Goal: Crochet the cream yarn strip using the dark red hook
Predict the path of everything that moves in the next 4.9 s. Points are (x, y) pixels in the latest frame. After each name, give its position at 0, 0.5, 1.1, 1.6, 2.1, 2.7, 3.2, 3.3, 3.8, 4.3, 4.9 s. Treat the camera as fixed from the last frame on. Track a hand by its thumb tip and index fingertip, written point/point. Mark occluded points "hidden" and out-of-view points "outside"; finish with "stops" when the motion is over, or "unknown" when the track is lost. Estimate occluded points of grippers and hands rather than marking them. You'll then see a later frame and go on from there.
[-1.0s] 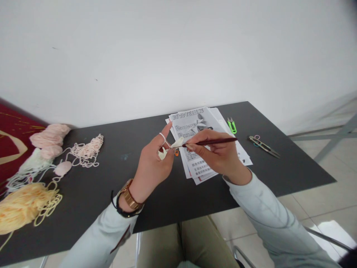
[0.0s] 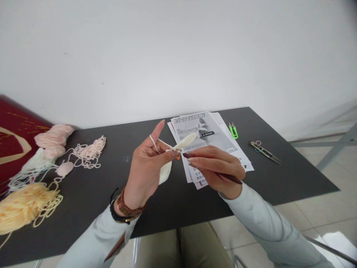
dark red crochet hook: (209, 168) (186, 163) (217, 179) (226, 151) (207, 144) (201, 145) (197, 172) (203, 167) (210, 152) (213, 153) (201, 147)
cream crocheted yarn strip: (186, 141) (191, 146) (187, 142) (189, 160) (186, 154) (185, 152) (189, 149) (190, 149) (183, 157) (180, 174) (191, 165)
left hand: (179, 150)/(163, 122) (180, 151)/(161, 122) (180, 150)/(163, 120) (185, 162)/(182, 135) (186, 157)/(179, 130) (183, 152)/(175, 126) (181, 150)/(175, 127) (181, 153)/(178, 128) (176, 156)/(176, 128) (177, 167)/(185, 142) (183, 164)/(187, 144)
right hand: (199, 165)/(191, 164) (188, 174)/(182, 173) (200, 170)/(192, 167) (212, 152)/(209, 153) (201, 141)/(197, 143) (198, 141)/(195, 141) (193, 167)/(181, 163) (196, 165)/(186, 163) (205, 153)/(205, 148) (209, 154)/(207, 152) (201, 143)/(197, 146)

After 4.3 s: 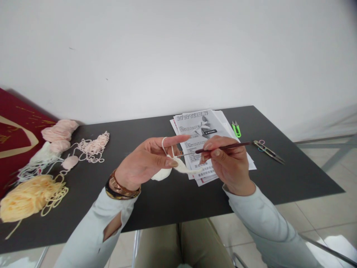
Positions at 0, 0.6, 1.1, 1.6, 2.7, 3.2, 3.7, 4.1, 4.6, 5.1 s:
dark red crochet hook: (216, 148) (205, 143) (204, 142) (203, 142) (222, 146) (217, 171) (208, 178) (201, 167) (206, 165) (193, 165)
cream crocheted yarn strip: (183, 168) (194, 160) (193, 159) (195, 160) (192, 158) (188, 151) (189, 148) (190, 143) stops
left hand: (181, 161)/(189, 138) (185, 160)/(190, 139) (188, 155)/(192, 137) (190, 154)/(186, 132) (188, 156)/(185, 134) (188, 151)/(179, 132) (187, 147)/(175, 129) (184, 146)/(176, 126) (184, 146)/(168, 120) (183, 147)/(167, 117)
right hand: (213, 149)/(211, 148) (205, 139)/(200, 142) (204, 137)/(199, 142) (203, 137)/(199, 140) (213, 146)/(210, 146) (197, 162)/(194, 162) (194, 169)/(187, 166) (195, 167)/(185, 161) (198, 165)/(189, 162) (193, 174)/(184, 168)

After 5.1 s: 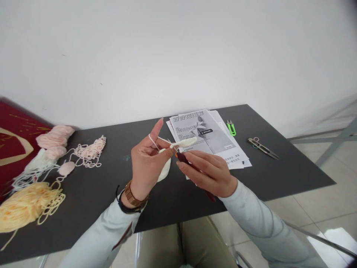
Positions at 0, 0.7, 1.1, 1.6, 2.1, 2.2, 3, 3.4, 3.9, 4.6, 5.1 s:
dark red crochet hook: (189, 165) (192, 162) (215, 155) (215, 144) (217, 157) (214, 161) (217, 143) (220, 144) (222, 159) (207, 164) (223, 141)
cream crocheted yarn strip: (186, 142) (185, 143) (184, 152) (186, 176) (188, 162) (187, 159) (187, 164) (189, 175) (188, 154) (185, 142) (189, 154)
left hand: (178, 147)/(162, 119) (177, 147)/(169, 123) (180, 151)/(176, 127) (182, 170)/(187, 142) (185, 155)/(186, 143) (184, 154)/(184, 149) (186, 158)/(185, 135) (187, 166)/(189, 140) (184, 150)/(179, 127) (174, 146)/(168, 125) (182, 150)/(179, 127)
right hand: (188, 173)/(180, 168) (191, 171)/(181, 164) (200, 154)/(196, 152) (209, 144)/(204, 148) (200, 156)/(197, 156) (196, 159)/(193, 159) (205, 142)/(202, 146) (211, 144)/(207, 148) (203, 157)/(201, 155) (193, 157)/(191, 153) (210, 138)/(203, 145)

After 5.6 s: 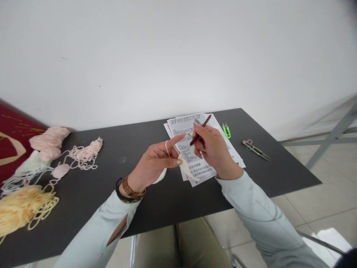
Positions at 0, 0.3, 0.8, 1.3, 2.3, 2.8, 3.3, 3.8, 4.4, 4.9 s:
dark red crochet hook: (197, 134) (196, 137) (191, 142) (198, 138) (193, 144) (186, 144) (184, 144) (189, 138) (192, 139) (192, 138)
cream crocheted yarn strip: (187, 171) (186, 174) (186, 178) (180, 155) (182, 172) (181, 153) (180, 154) (176, 148) (178, 149) (181, 149)
left hand: (182, 162)/(184, 136) (182, 165)/(185, 138) (182, 168)/(185, 141) (183, 158)/(189, 143) (186, 162)/(188, 145) (174, 147)/(164, 125) (173, 149)/(166, 127) (177, 149)/(176, 131) (178, 152)/(179, 134) (179, 149)/(176, 129)
right hand: (193, 121)/(195, 136) (191, 125)/(194, 140) (186, 130)/(191, 144) (196, 126)/(197, 141) (192, 129)/(194, 144) (186, 140)/(181, 142) (178, 143)/(175, 143) (177, 145)/(178, 142) (179, 146)/(181, 143) (182, 141)/(182, 140)

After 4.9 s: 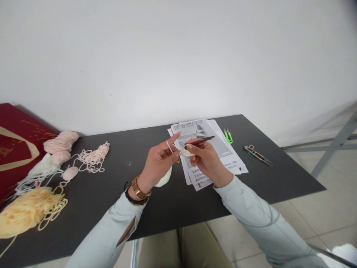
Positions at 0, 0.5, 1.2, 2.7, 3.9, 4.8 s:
dark red crochet hook: (196, 142) (198, 145) (206, 150) (198, 142) (206, 141) (205, 173)
cream crocheted yarn strip: (186, 153) (186, 155) (188, 155) (192, 161) (191, 162) (182, 158)
left hand: (184, 153)/(182, 135) (185, 157)/(184, 138) (184, 152)/(178, 133) (187, 160)/(185, 141) (185, 162)/(183, 144) (182, 159)/(179, 158)
right hand: (187, 145)/(187, 145) (185, 149)/(187, 149) (192, 150)/(189, 148) (197, 139)/(194, 144) (202, 140)/(202, 144) (190, 166)/(186, 170)

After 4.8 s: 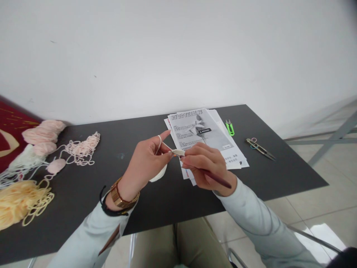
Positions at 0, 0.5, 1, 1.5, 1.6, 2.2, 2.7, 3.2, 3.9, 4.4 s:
dark red crochet hook: (204, 171) (195, 171) (194, 164) (193, 162) (192, 163) (201, 153) (198, 160) (201, 147) (199, 167) (213, 144)
cream crocheted yarn strip: (178, 153) (182, 143) (181, 141) (180, 140) (180, 141) (182, 136) (181, 134) (183, 133) (183, 142) (182, 143)
left hand: (178, 153)/(175, 153) (175, 143)/(164, 127) (173, 141)/(159, 123) (172, 141)/(163, 123) (172, 142)/(164, 123) (171, 140)/(163, 117) (173, 142)/(164, 120) (173, 144)/(167, 121) (174, 146)/(169, 123) (175, 155)/(180, 133)
right hand: (188, 163)/(182, 167) (186, 167)/(176, 165) (185, 160)/(175, 158) (185, 158)/(176, 155) (185, 159)/(175, 156) (188, 152)/(186, 151) (185, 157)/(179, 155) (188, 150)/(189, 146) (188, 160)/(178, 156) (197, 145)/(196, 146)

